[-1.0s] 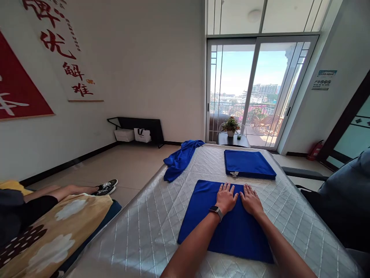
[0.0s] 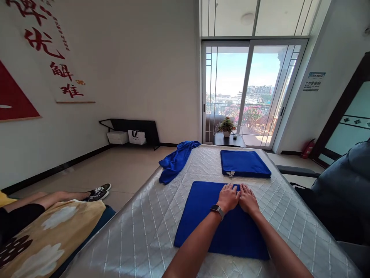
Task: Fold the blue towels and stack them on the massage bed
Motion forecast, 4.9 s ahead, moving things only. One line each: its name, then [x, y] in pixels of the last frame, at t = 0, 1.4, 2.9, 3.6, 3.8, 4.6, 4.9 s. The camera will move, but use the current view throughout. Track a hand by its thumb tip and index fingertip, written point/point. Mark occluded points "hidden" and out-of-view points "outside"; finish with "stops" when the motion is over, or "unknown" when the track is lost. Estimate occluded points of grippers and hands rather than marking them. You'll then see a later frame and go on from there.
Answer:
left hand: [239, 192]/[236, 186] [217, 186]/[211, 179] [232, 199]/[224, 188] [204, 207]/[195, 196] [202, 209]/[194, 196] [235, 227]/[229, 208] [198, 229]/[192, 211]
right hand: [240, 194]/[241, 185] [236, 193]/[241, 185] [241, 205]/[244, 195] [241, 205]/[244, 194] [242, 209]/[245, 197] [243, 222]/[246, 208] [244, 222]/[247, 208]

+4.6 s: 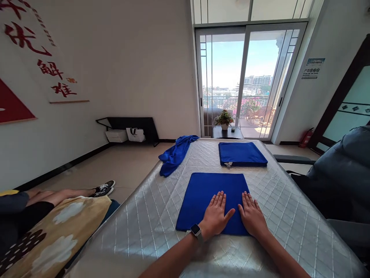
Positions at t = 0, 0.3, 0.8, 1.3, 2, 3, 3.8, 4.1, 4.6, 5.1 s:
left hand: [231, 210]/[226, 194] [198, 214]/[192, 199] [240, 212]/[235, 195] [206, 218]/[201, 201] [214, 204]/[208, 192] [202, 188]/[193, 180] [225, 184]/[221, 177] [235, 180]/[232, 174] [202, 176]/[197, 171] [239, 181]/[235, 175]
right hand: [240, 206]/[242, 194] [240, 206]/[243, 194] [240, 220]/[243, 205] [239, 220]/[243, 205] [236, 194]/[240, 185] [234, 183]/[237, 176] stops

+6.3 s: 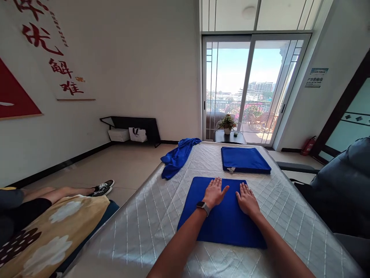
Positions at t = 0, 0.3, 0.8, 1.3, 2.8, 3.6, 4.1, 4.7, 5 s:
left hand: [227, 187]/[222, 179] [238, 194]/[233, 186] [206, 191]/[198, 182] [206, 189]/[198, 182] [210, 183]/[204, 176] [203, 195]/[197, 186] [208, 195]/[203, 185] [220, 217]/[219, 201] unknown
right hand: [237, 193]/[241, 185] [238, 194]/[241, 185] [237, 192]/[241, 184] [236, 188]/[240, 181] [238, 196]/[241, 187] [238, 195]/[242, 186] [239, 213]/[243, 200] [239, 212]/[243, 200] [241, 218]/[243, 205]

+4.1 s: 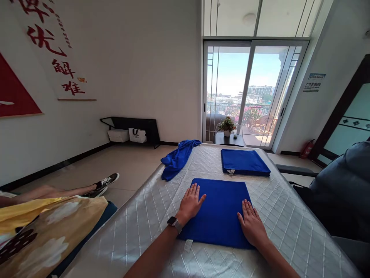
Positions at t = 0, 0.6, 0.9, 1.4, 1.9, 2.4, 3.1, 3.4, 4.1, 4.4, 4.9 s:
left hand: [208, 196]/[203, 187] [220, 218]/[219, 203] unknown
right hand: [239, 214]/[243, 202] [239, 214]/[243, 202] [241, 220]/[243, 207] [242, 229]/[246, 214] [242, 230]/[246, 214] [240, 205]/[243, 194] [240, 204]/[243, 194] [239, 204]/[243, 194] [238, 189]/[241, 182] stops

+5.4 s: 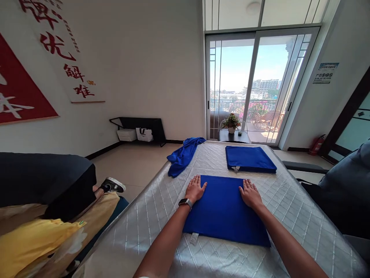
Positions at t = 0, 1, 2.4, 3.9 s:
left hand: [206, 182]/[200, 176] [208, 187]/[201, 180] [210, 199]/[204, 189] [241, 186]/[237, 179]
right hand: [241, 187]/[244, 180] [241, 188]/[245, 180] [245, 198]/[247, 189] [239, 184]/[241, 177]

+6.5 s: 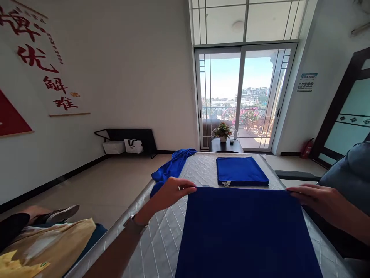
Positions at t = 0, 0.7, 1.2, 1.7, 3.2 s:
flat blue towel with white tag: [245, 236] [241, 150] [240, 165] [241, 167] [240, 169]
left hand: [193, 192]/[194, 191] [221, 158]/[221, 159] [222, 176]/[223, 176] [222, 180]/[225, 178] [180, 182]/[179, 180]
right hand: [297, 197]/[288, 189] [265, 153]/[264, 153] [266, 176]/[265, 175] [266, 181]/[265, 180] [258, 183]/[257, 175]

